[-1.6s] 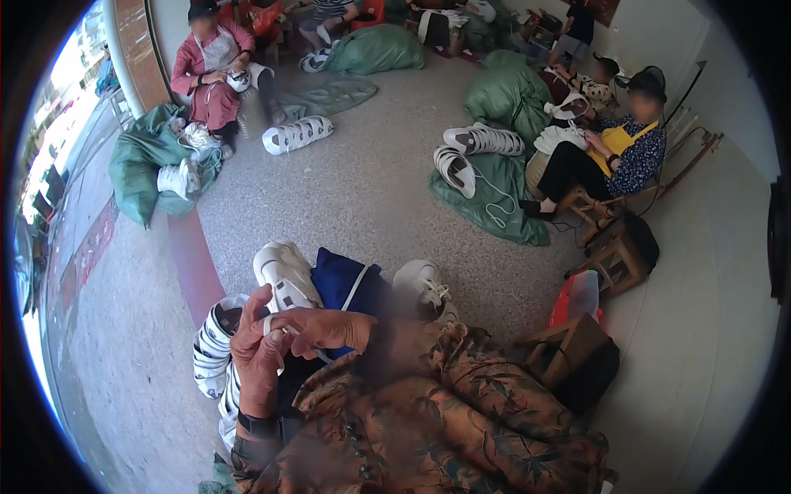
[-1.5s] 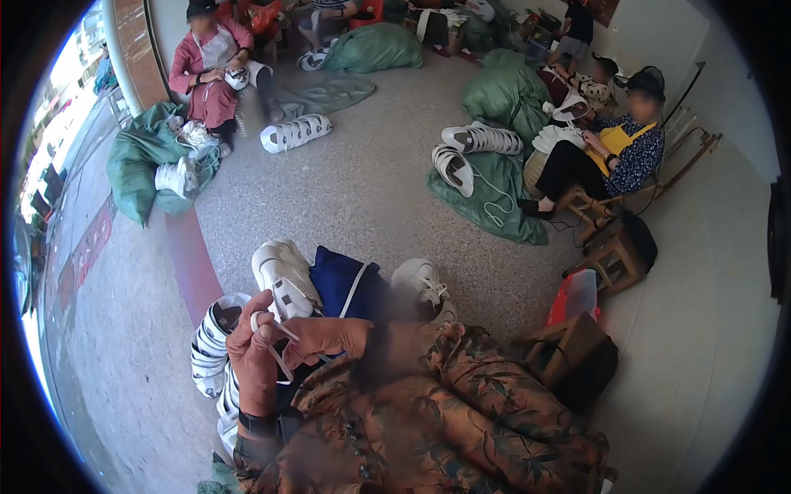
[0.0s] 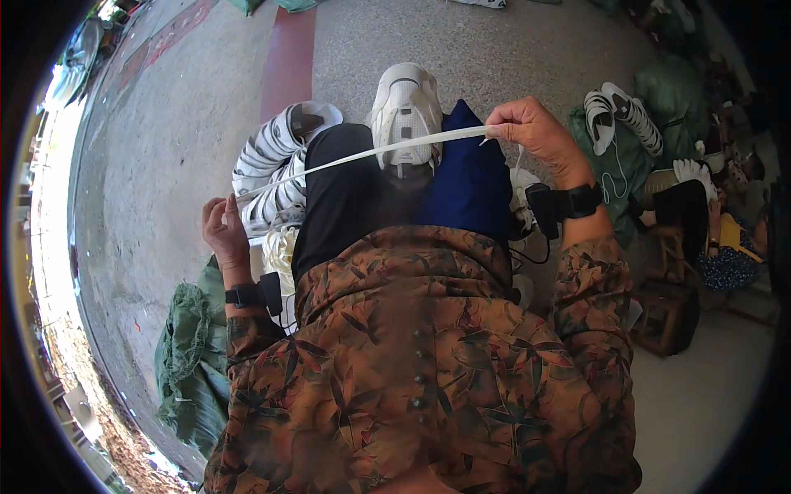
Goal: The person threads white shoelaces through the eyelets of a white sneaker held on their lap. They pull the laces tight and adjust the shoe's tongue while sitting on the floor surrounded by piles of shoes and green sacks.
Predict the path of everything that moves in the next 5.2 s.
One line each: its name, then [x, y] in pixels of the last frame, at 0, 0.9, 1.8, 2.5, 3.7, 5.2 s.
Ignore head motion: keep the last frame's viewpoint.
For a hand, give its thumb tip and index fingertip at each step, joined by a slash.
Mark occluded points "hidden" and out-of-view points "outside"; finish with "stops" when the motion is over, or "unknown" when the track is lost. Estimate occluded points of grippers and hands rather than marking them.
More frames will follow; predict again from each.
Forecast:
white shoelace: [371, 152] [427, 160] [385, 158] [396, 115] stops
left hand: [231, 197]/[231, 203] [422, 161]/[433, 175] [388, 122]/[400, 124] [390, 113]/[394, 122] [391, 115]/[387, 114] [394, 113]/[385, 114]
right hand: [488, 132]/[488, 137] [408, 221]/[419, 220] [408, 159]/[408, 148] [411, 116]/[416, 111] [409, 114]/[419, 110] [404, 111]/[407, 107]

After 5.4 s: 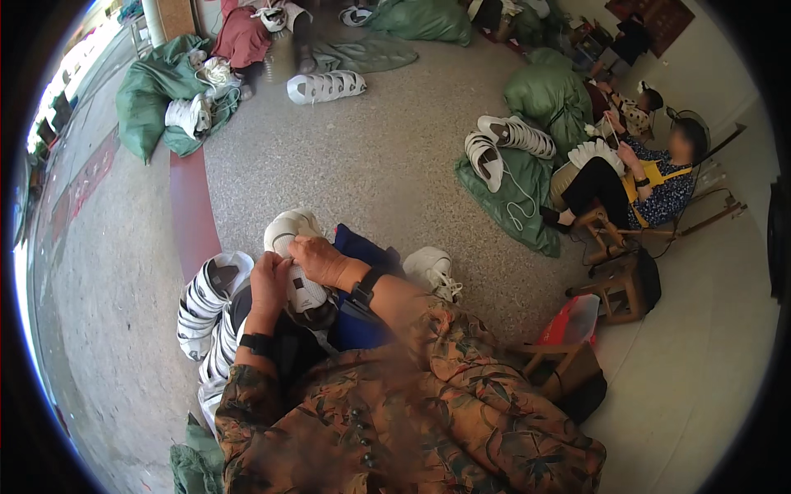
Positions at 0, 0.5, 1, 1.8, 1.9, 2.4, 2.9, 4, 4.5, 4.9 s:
left hand: [287, 262]/[280, 266] [286, 263]/[280, 264] [285, 259]/[280, 262] [282, 260]/[277, 263] [278, 261]/[273, 265] [215, 296]/[216, 304] [180, 347]/[184, 353] [271, 307]/[269, 312] [265, 304]/[265, 304] [281, 294]/[287, 291]
right hand: [295, 259]/[297, 255] [298, 260]/[298, 256] [299, 262]/[297, 257] [301, 260]/[298, 257] [301, 259]/[299, 257] [390, 226]/[391, 228] [542, 224]/[543, 223] [317, 248]/[323, 247] [303, 249]/[307, 247] [302, 245]/[307, 247]

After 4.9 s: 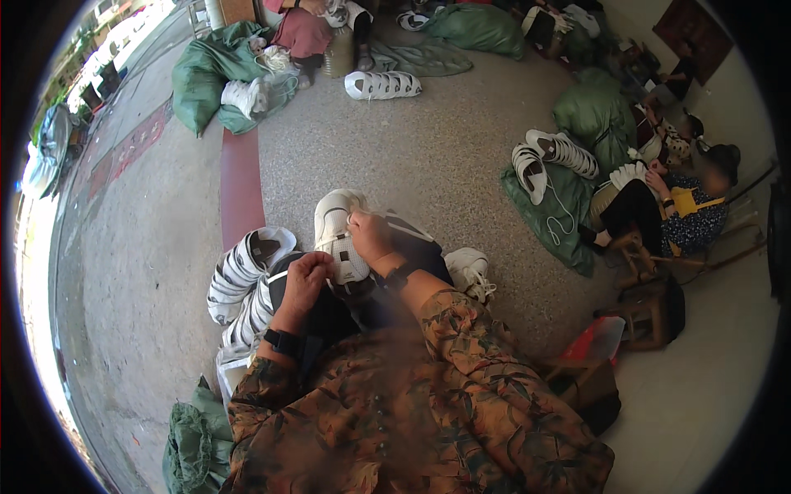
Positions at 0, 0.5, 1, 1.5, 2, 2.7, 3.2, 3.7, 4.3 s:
white shoelace: [342, 233] [353, 223] [356, 217] [329, 245] [328, 240] [336, 235] [340, 234] [340, 239] [346, 234]
left hand: [324, 265]/[331, 263] [348, 241]/[343, 242] [347, 240]/[341, 239] [276, 272]/[283, 273] [320, 245]/[323, 249] [335, 235]/[328, 237] [342, 245]/[339, 248] [334, 246]/[334, 246] [329, 246]/[326, 242]
right hand: [351, 224]/[355, 226] [351, 237]/[352, 235] [348, 234]/[353, 236] [347, 242]/[348, 241] [346, 248]/[340, 236] [345, 246]/[339, 234] [343, 237]/[346, 236] [345, 242]/[346, 239] [337, 282]/[342, 283]

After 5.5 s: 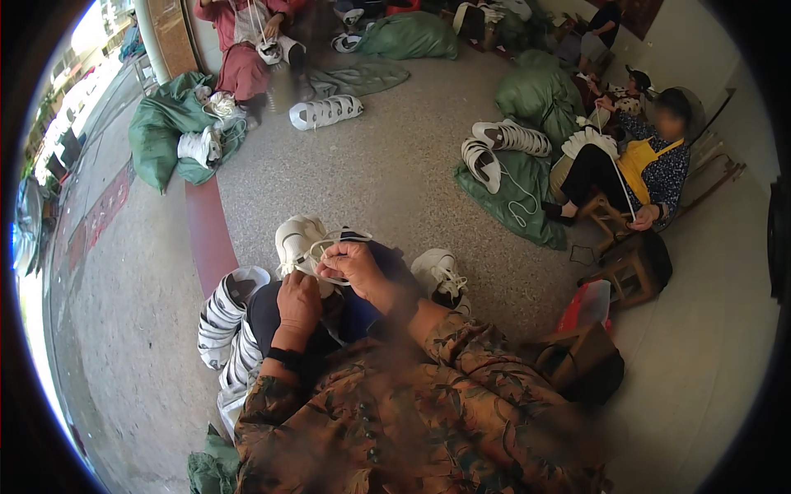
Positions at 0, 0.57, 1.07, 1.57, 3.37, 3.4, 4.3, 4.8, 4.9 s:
white shoelace: [315, 253] [312, 261] [309, 262] [308, 267] [337, 299] [340, 297] [289, 370] [318, 288] [318, 291]
left hand: [317, 286]/[311, 284] [303, 278]/[304, 277] [300, 280]/[299, 274] [302, 283]/[303, 281] [297, 255]/[297, 254] [296, 255]/[297, 253] [332, 277]/[330, 265] [337, 293]/[338, 289] [338, 295]/[337, 291]
right hand: [325, 258]/[321, 260] [305, 274]/[301, 276] [306, 280]/[307, 283] [311, 286]/[315, 285] [647, 314]/[638, 327] [649, 303]/[638, 314] [417, 407]/[412, 404] [323, 246]/[322, 242] [321, 247]/[320, 244]

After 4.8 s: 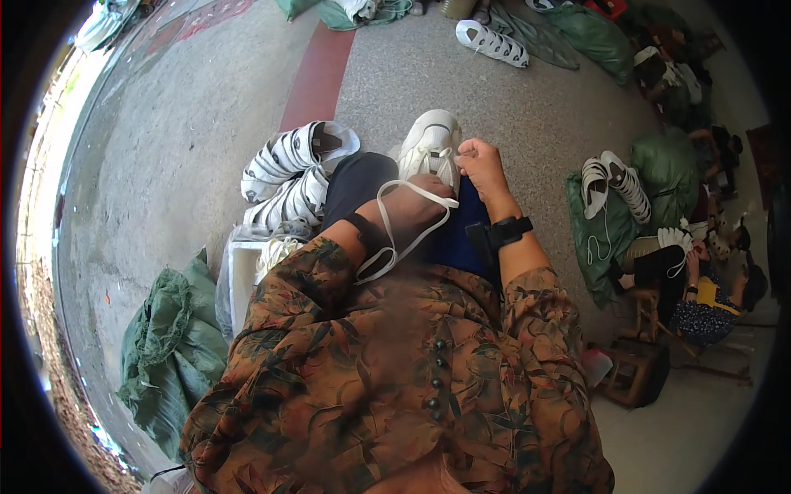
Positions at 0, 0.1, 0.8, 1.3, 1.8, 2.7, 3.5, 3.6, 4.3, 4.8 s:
white shoelace: [426, 189] [423, 191] [419, 191] [418, 190] [417, 180] stops
left hand: [443, 206]/[446, 202] [444, 208]/[445, 204] [447, 206]/[447, 204] [452, 211]/[451, 207] [456, 206]/[446, 206] stops
right hand: [457, 156]/[457, 151] [451, 155]/[451, 151] [446, 151]/[449, 155] [428, 151]/[426, 149] [429, 150]/[430, 155] [433, 144]/[429, 142] [433, 153]/[438, 155] [431, 154]/[438, 157] [433, 147]/[433, 148] [431, 148]/[432, 151]

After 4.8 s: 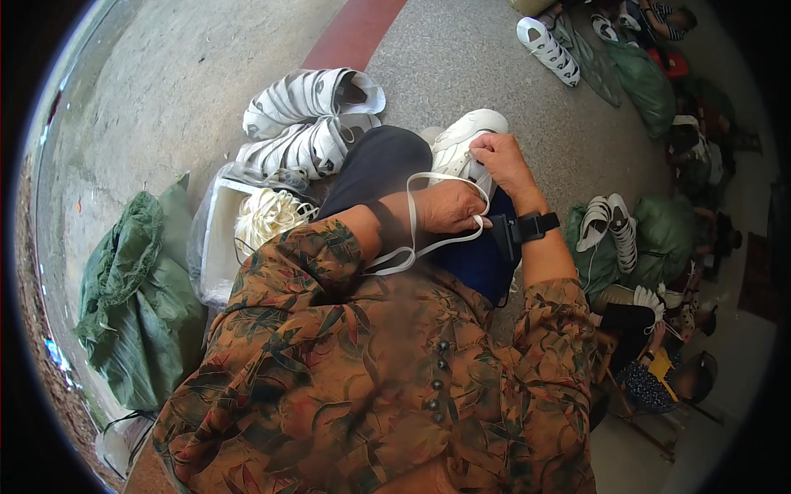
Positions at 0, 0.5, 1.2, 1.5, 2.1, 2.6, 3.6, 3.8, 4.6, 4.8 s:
white shoelace: [445, 177] [448, 199] [458, 200] [457, 208] [458, 218] [462, 215] [476, 170] [469, 156] stops
left hand: [486, 228]/[463, 218] [480, 257]/[455, 244] [485, 258]/[475, 246] [476, 270]/[471, 257] [488, 283]/[478, 267] [500, 277]/[486, 261] [429, 165]/[441, 150] [445, 162]/[448, 155] [384, 143]/[383, 142] [306, 136]/[305, 137]
right hand: [473, 150]/[472, 152] [465, 149]/[478, 154] [484, 182]/[492, 173] [483, 182]/[490, 167] [489, 179]/[491, 176] [471, 177]/[468, 166] [505, 200]/[507, 182] [480, 179]/[479, 175] [513, 207]/[512, 209] [551, 245]/[548, 247]

